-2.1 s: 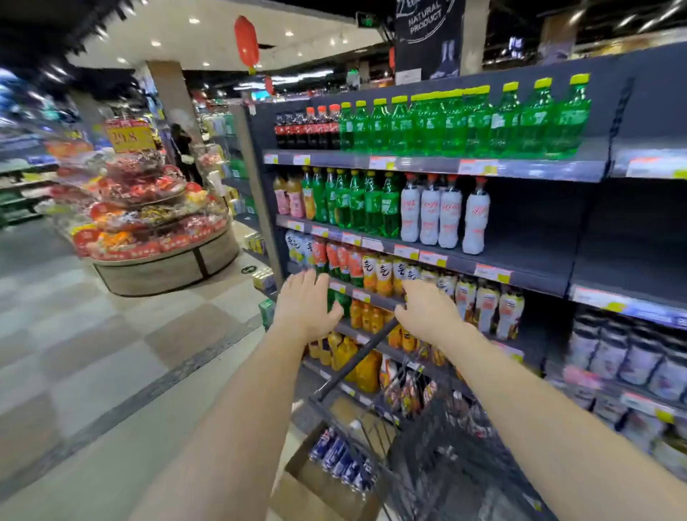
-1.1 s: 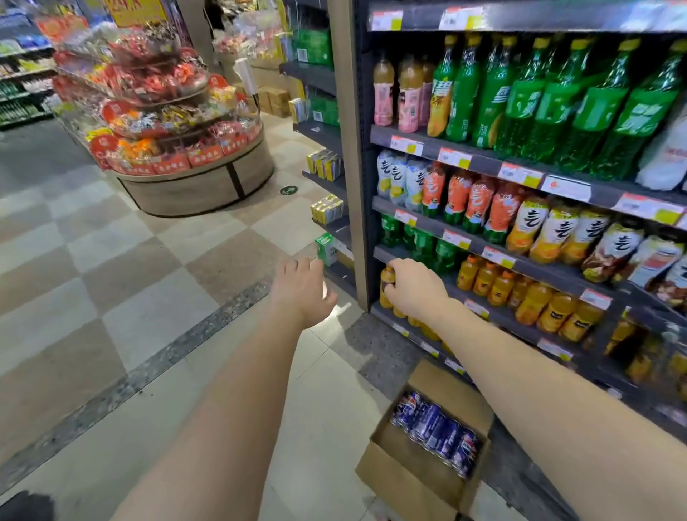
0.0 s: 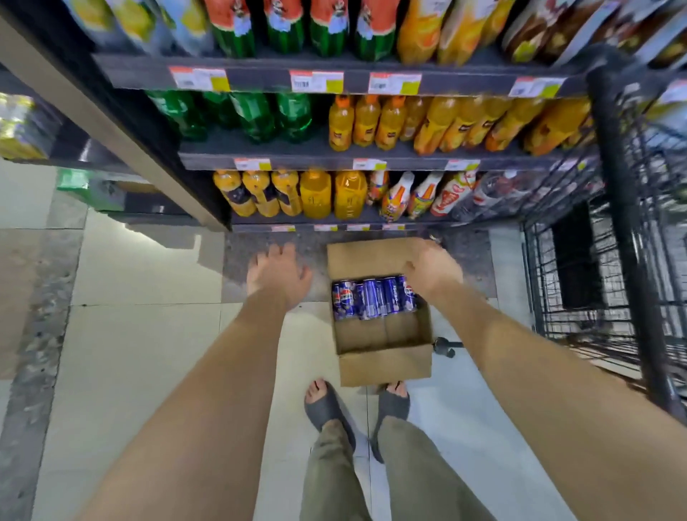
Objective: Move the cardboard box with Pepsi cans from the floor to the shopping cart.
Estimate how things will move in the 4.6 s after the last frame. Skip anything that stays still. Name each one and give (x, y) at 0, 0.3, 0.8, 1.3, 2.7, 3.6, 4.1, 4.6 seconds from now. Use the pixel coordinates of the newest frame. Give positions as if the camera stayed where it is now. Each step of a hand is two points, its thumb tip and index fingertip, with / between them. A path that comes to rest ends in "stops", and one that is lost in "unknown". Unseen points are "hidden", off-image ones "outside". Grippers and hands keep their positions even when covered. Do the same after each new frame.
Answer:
open cardboard box: (379, 314) (379, 314) (379, 314) (376, 310) (372, 309) (386, 368) (426, 497) outside
left hand: (305, 265)/(289, 252) (321, 283)/(307, 271) (343, 313)/(330, 300) (335, 309)/(324, 298) (321, 308)/(314, 292) (292, 385)/(282, 352) outside/(282, 476) outside
right hand: (409, 265)/(410, 249) (417, 275)/(421, 270) (420, 300)/(425, 283) (422, 305)/(430, 283) (429, 299)/(434, 286) (478, 340)/(481, 313) (555, 478)/(556, 443) outside

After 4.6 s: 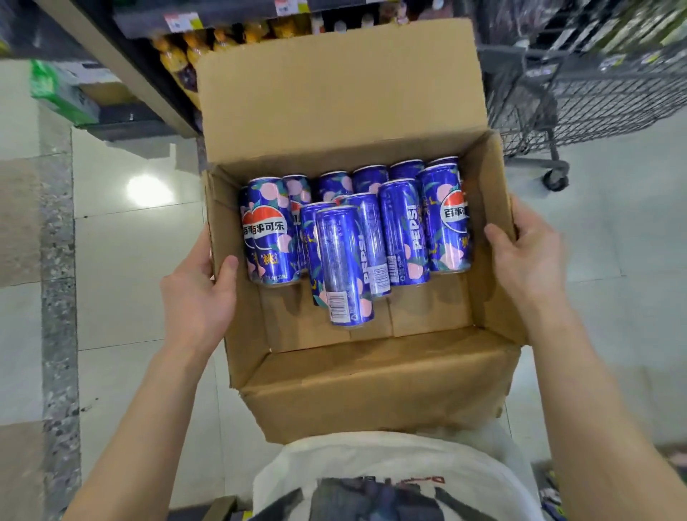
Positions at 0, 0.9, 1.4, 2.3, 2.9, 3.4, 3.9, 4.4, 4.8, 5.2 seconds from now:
open cardboard box: (360, 252) (660, 329) outside outside outside outside (624, 15) (571, 70) (563, 73) (573, 63)
blue Pepsi can: (342, 266) (342, 266) (342, 266) (342, 266) (342, 266) (342, 266) (342, 266) (342, 266) (342, 266) (568, 80)
left hand: (228, 254)/(211, 218) (515, 303)/(508, 257) (650, 213)/(643, 162) outside outside outside (544, 1)/outside (506, 69)/(490, 60) (502, 79)/(484, 74) (586, 72)/(545, 78)
right hand: (490, 227)/(494, 196) outside outside outside outside outside outside (637, 50)/(630, 51) (631, 54)/(631, 51) (577, 68)/(570, 52)

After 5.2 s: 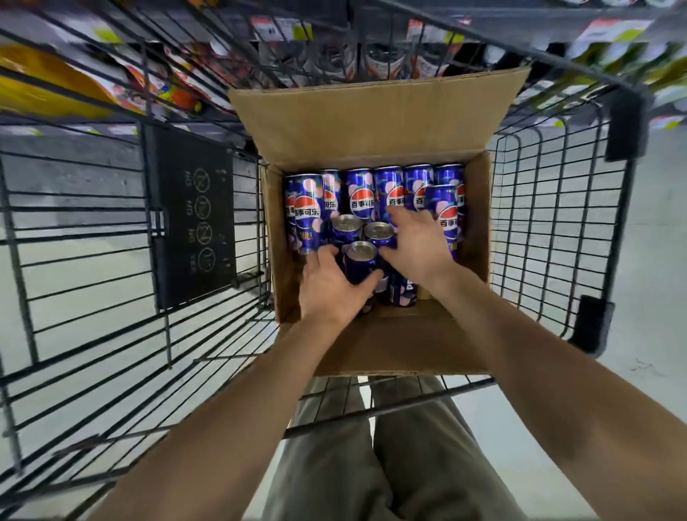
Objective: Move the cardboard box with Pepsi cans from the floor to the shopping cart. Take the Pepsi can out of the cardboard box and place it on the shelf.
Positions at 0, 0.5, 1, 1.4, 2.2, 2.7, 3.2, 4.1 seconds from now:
blue Pepsi can: (360, 271) (353, 272) (344, 245) (373, 165) hidden hidden hidden hidden
blue Pepsi can: (380, 247) (377, 254) (417, 241) (624, 263) hidden hidden hidden hidden
left hand: (380, 271)/(337, 250) (373, 273)/(343, 250) (370, 251)/(331, 207) (430, 184)/(362, 66) unknown
right hand: (382, 248)/(390, 208) (372, 263)/(378, 222) (396, 245)/(414, 198) (491, 206)/(567, 112) unknown

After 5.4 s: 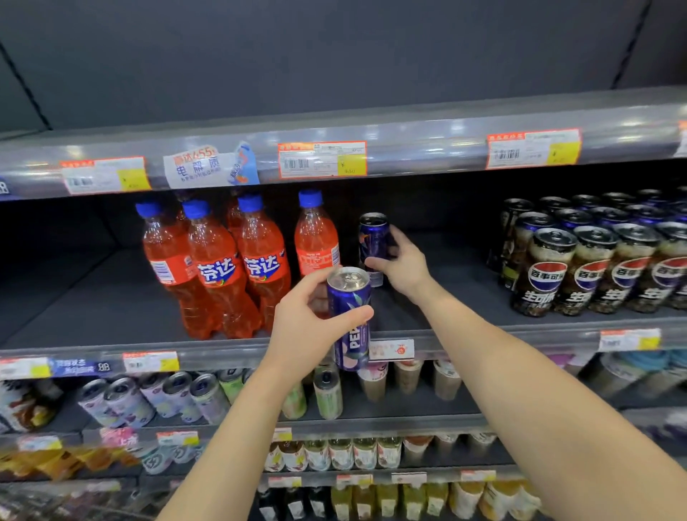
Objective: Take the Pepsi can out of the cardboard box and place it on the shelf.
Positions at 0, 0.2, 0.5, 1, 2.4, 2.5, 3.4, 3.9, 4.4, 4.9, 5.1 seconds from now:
blue Pepsi can: (350, 319) (347, 320) (351, 320) (360, 319) (414, 268) (410, 265) (403, 244) stops
left hand: (367, 309)/(342, 269) (364, 311)/(341, 270) (369, 312)/(342, 269) (380, 312)/(352, 268) (404, 284)/(387, 244) (394, 287)/(381, 247) (385, 302)/(373, 267) (383, 301)/(369, 266) (390, 322)/(375, 288) (303, 427)/(302, 382) (226, 492)/(234, 438)
right hand: (366, 265)/(385, 228) (366, 261)/(387, 224) (365, 262)/(386, 225) (364, 260)/(380, 223) (405, 279)/(419, 239) (402, 274)/(418, 235) (392, 253)/(414, 220) (395, 264)/(424, 231) (426, 298)/(431, 266) (374, 416)/(376, 378) (304, 488)/(313, 451)

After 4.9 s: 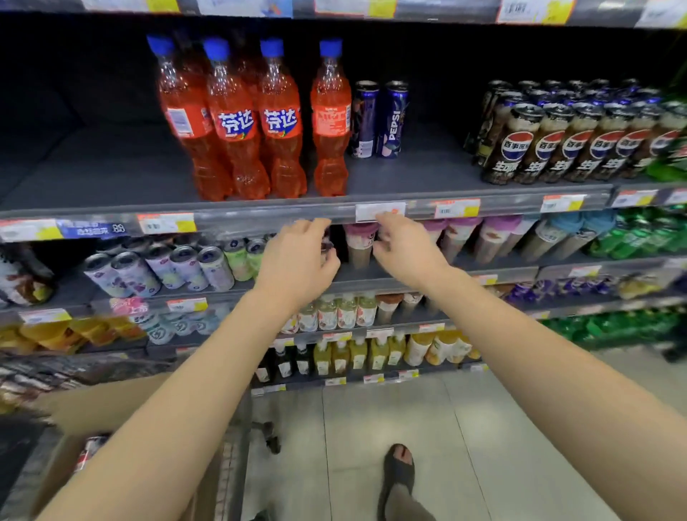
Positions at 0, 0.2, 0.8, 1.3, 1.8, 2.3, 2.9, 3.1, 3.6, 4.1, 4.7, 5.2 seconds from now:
blue Pepsi can: hidden hidden (144, 510) (144, 510) (144, 510) (136, 508) (145, 514) (139, 505) (96, 495) outside outside outside
blue Pepsi can: hidden hidden (95, 517) (95, 517) (95, 517) (98, 506) (124, 505) (117, 508) (92, 494) (27, 439) (25, 365) (216, 348)
left hand: (332, 249)/(325, 221) (278, 292)/(274, 261) (45, 483)/(49, 434) outside outside outside/(70, 504) (112, 514)/(98, 509) (104, 518)/(94, 512) (74, 506)/(69, 493) outside outside (212, 391)/(192, 319)
right hand: (382, 247)/(380, 224) (334, 290)/(336, 272) (155, 453)/(170, 420) outside/(76, 492) (72, 504)/(98, 484) (116, 508)/(136, 506) (137, 496)/(165, 498) (123, 499)/(153, 486) (82, 496)/(119, 465) (16, 455)/(59, 420) outside/(71, 342) (259, 387)/(340, 314)

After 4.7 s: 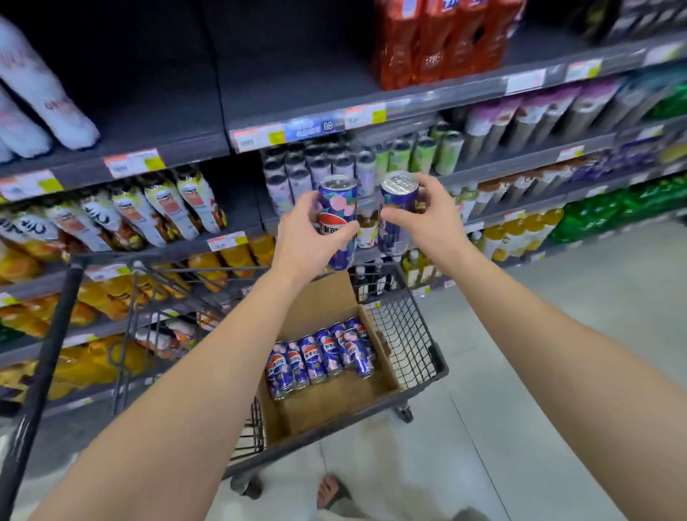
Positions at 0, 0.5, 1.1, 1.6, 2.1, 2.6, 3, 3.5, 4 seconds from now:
blue Pepsi can: (397, 213) outside outside outside outside outside outside outside outside
blue Pepsi can: (337, 221) (521, 153) (558, 78) (541, 57) (546, 38) (546, 22) (544, 14) (540, 22) (573, 7)
left hand: (358, 221)/(331, 197) (576, 148)/(533, 116) (604, 64)/(570, 44) (581, 42)/(550, 23) (584, 22)/(561, 5) (582, 8)/outside (578, 0)/outside (574, 7)/outside (600, 10)/outside
right hand: (380, 210)/(401, 179) (633, 121)/(649, 83) (631, 33)/(643, 9) outside outside (532, 19)/outside (527, 16)/outside (545, 10)/outside outside

